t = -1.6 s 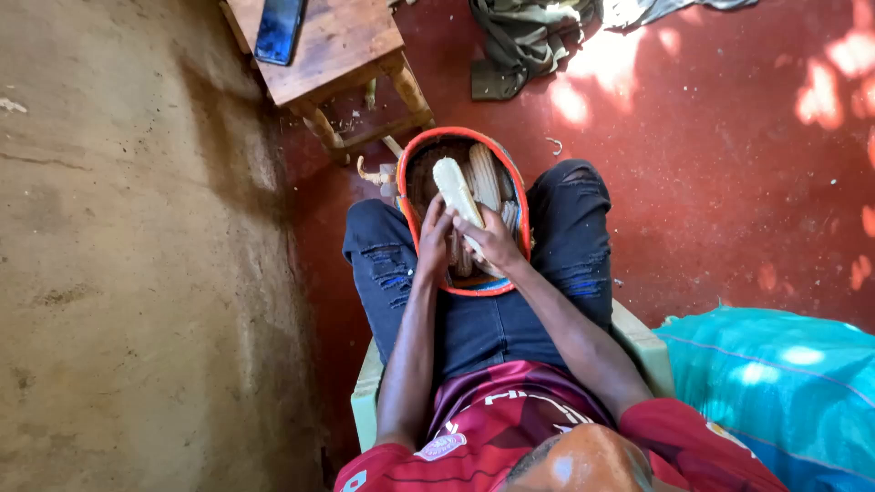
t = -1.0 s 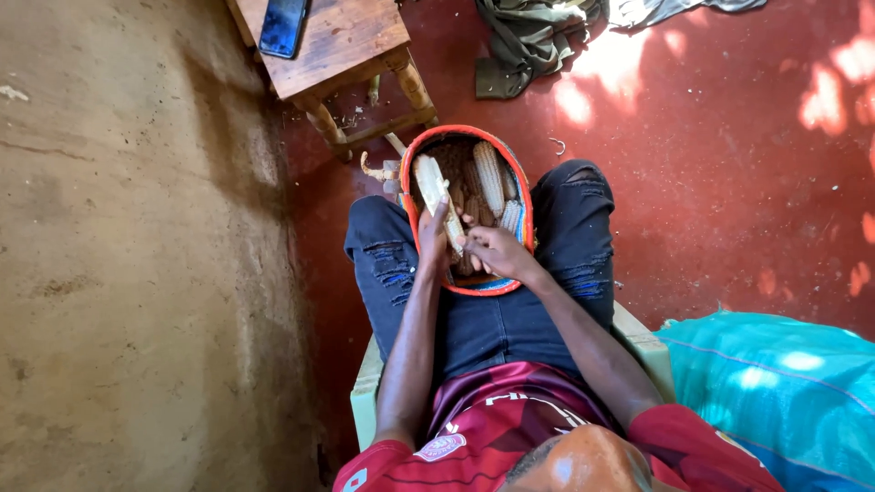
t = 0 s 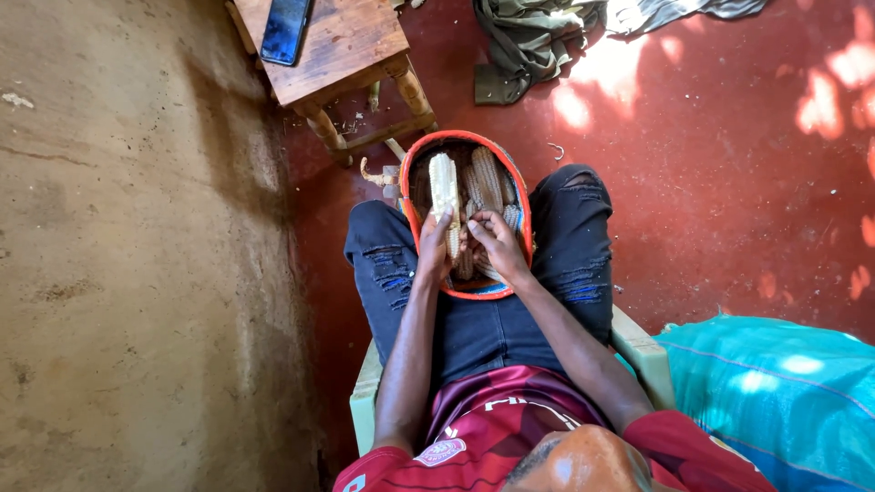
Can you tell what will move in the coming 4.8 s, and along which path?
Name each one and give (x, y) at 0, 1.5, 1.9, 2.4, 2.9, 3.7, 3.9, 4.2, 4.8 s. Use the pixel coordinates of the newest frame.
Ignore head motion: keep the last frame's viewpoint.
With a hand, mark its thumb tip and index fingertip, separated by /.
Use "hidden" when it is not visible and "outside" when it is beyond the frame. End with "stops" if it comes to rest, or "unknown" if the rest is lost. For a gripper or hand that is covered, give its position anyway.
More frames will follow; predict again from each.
left hand: (451, 213)/(453, 210) (455, 213)/(458, 193) (453, 212)/(456, 197) (454, 207)/(454, 193) (449, 209)/(450, 190) (450, 219)/(447, 194) (453, 218)/(445, 185) (469, 218)/(460, 196) (466, 217)/(460, 202)
right hand: (470, 222)/(470, 218) (456, 231)/(457, 213) (457, 228)/(459, 215) (465, 227)/(462, 219) (456, 240)/(453, 212) (454, 242)/(457, 223) (455, 244)/(457, 234) (455, 240)/(456, 246) (456, 241)/(458, 243)

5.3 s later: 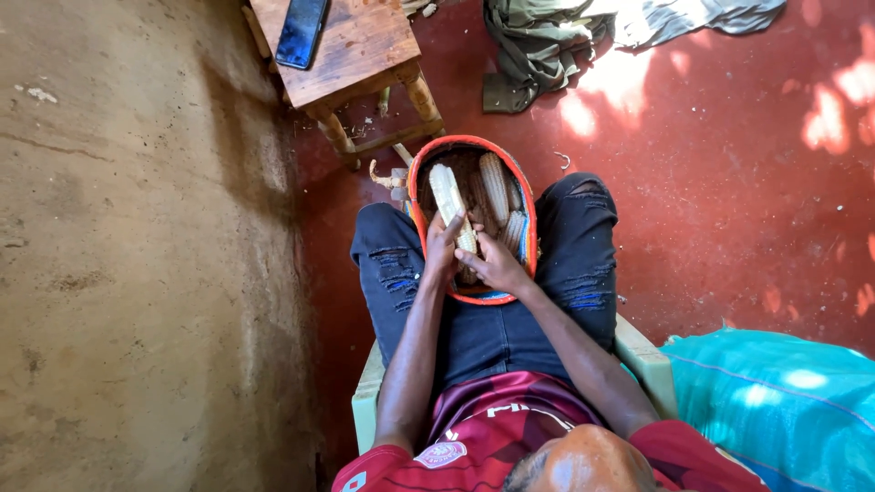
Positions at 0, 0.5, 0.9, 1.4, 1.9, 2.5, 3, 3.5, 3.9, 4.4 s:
white maize cob: (454, 210) (460, 204) (456, 203) (446, 201) (476, 205) (467, 207) (458, 209) stops
left hand: (462, 210)/(464, 210) (470, 212)/(462, 189) (466, 219)/(452, 187) (445, 203)/(449, 194) (475, 198)/(480, 189) (469, 217)/(475, 198) (459, 218)/(460, 196) (466, 227)/(466, 195) (458, 216)/(457, 194) (458, 211)/(457, 194)
right hand: (458, 245)/(462, 241) (461, 237)/(472, 222) (489, 213)/(497, 207) (472, 210)/(472, 211) (470, 220)/(465, 205) (465, 226)/(460, 213) (462, 236)/(457, 217) stops

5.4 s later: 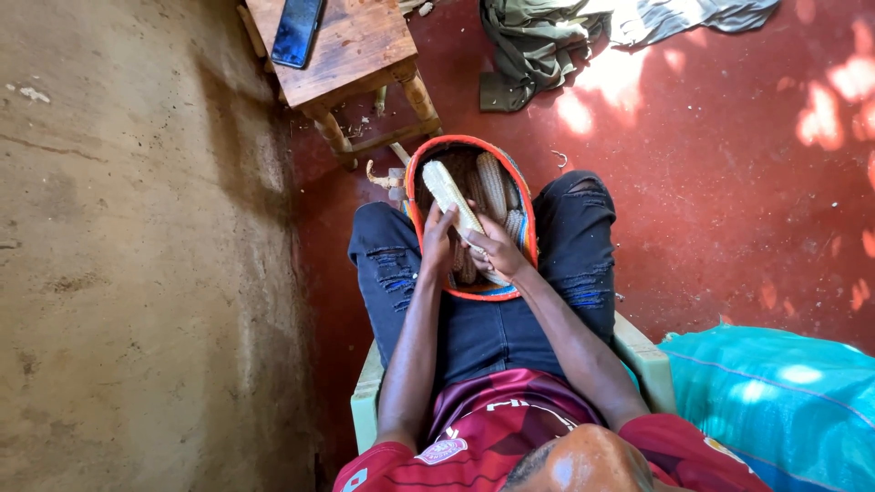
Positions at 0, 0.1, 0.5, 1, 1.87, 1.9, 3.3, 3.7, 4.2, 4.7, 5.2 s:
left hand: (453, 206)/(453, 194) (457, 208)/(453, 190) (454, 205)/(449, 189) (463, 202)/(438, 178) (437, 194)/(451, 190) (437, 193)/(450, 190) (448, 188)/(463, 198) (457, 189)/(463, 192) (442, 191)/(459, 204) (442, 195)/(452, 196) (445, 194)/(446, 189)
right hand: (464, 232)/(458, 218) (463, 225)/(462, 220) (460, 227)/(458, 224) (467, 220)/(472, 214) (462, 215)/(454, 238) (462, 217)/(454, 239) (458, 227)/(453, 233) (460, 224)/(456, 236) (462, 223)/(455, 238) (461, 231)/(463, 245) (469, 223)/(460, 234)

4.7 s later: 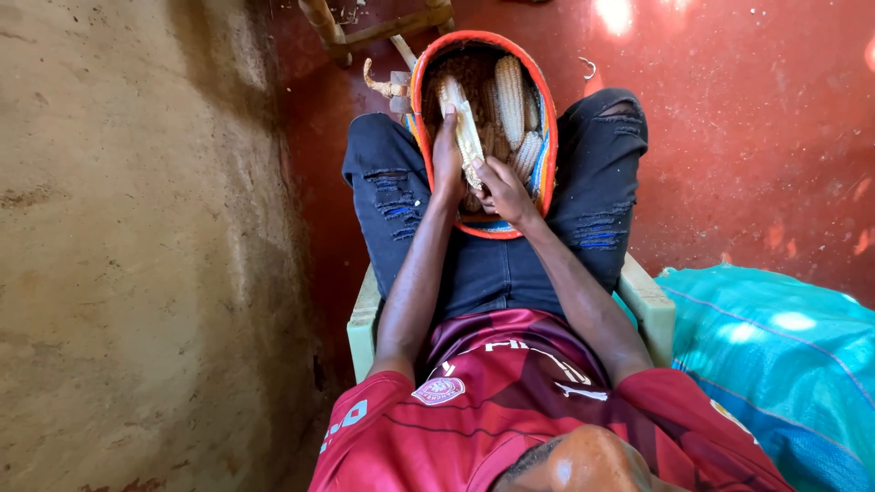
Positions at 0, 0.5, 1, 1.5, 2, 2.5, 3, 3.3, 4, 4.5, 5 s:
white maize cob: (463, 131) (464, 130) (461, 130) (460, 120) (466, 149) (469, 150) (470, 153) (477, 154) (476, 166) stops
left hand: (452, 111)/(462, 112) (455, 110)/(456, 103) (452, 111)/(467, 113) (450, 99)/(468, 99) (459, 109)/(462, 101) (461, 110)/(465, 100) (465, 115)/(474, 102) (466, 113)/(474, 95) (454, 113)/(468, 102) stops
right hand: (473, 159)/(473, 175) (483, 151)/(470, 160) (473, 144)/(468, 129) (481, 135)/(471, 140) (476, 140)/(472, 154) (479, 130)/(473, 151) (476, 133)/(474, 152) (479, 104)/(477, 104) (480, 103)/(463, 108) (489, 101)/(464, 107) (469, 107)/(456, 120)

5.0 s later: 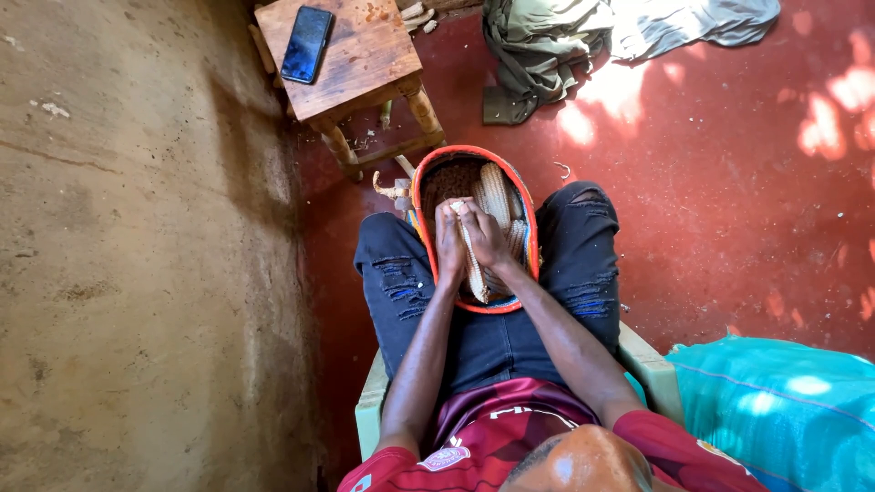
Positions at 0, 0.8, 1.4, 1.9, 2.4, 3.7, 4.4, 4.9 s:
white maize cob: (470, 251) (468, 252) (469, 252) (469, 252) (468, 236) (458, 231) stops
left hand: (445, 205)/(462, 199) (447, 207)/(460, 207) (448, 207)/(458, 204) (442, 206)/(450, 202) (441, 188)/(448, 184) (432, 195)/(458, 208) (422, 193)/(449, 200) (422, 192)/(452, 201)
right hand: (458, 199)/(449, 211) (462, 213)/(456, 224) (471, 214)/(462, 222) (463, 221)/(455, 226) (457, 218)/(469, 214) (461, 221)/(466, 220) (464, 238)/(461, 242) (466, 245)/(463, 236)

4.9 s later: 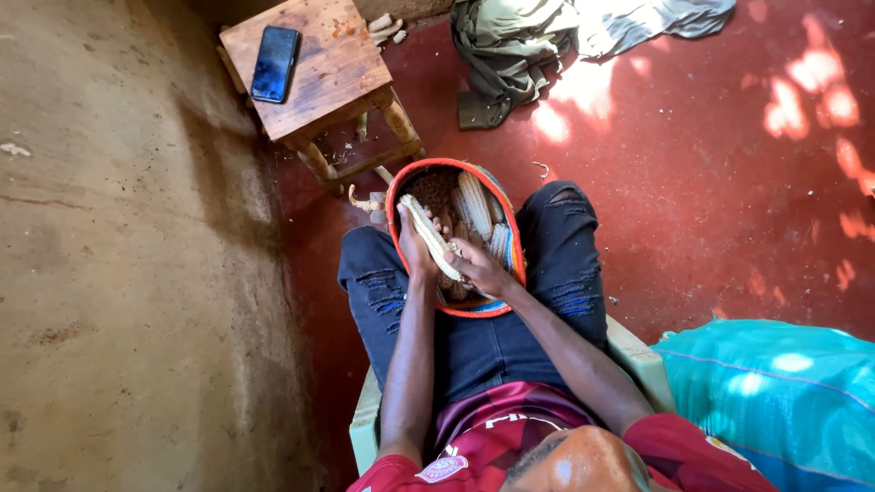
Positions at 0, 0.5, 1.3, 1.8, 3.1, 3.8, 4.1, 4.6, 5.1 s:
white maize cob: (431, 238) (436, 240) (439, 243) (440, 246) (443, 250) (445, 257) stops
left hand: (397, 204)/(429, 211) (412, 204)/(431, 212) (420, 204)/(433, 208) (417, 210)/(428, 214) (420, 211)/(428, 202) (417, 211)/(432, 211) (420, 212)/(439, 215) (425, 212)/(445, 216) (423, 212)/(443, 200)
right hand: (445, 254)/(442, 245) (436, 241)/(437, 230) (443, 240)/(441, 232) (440, 237)/(437, 229) (442, 223)/(435, 228) (442, 218)/(434, 227) (438, 210)/(426, 212) (439, 210)/(426, 214) (444, 207)/(434, 217)

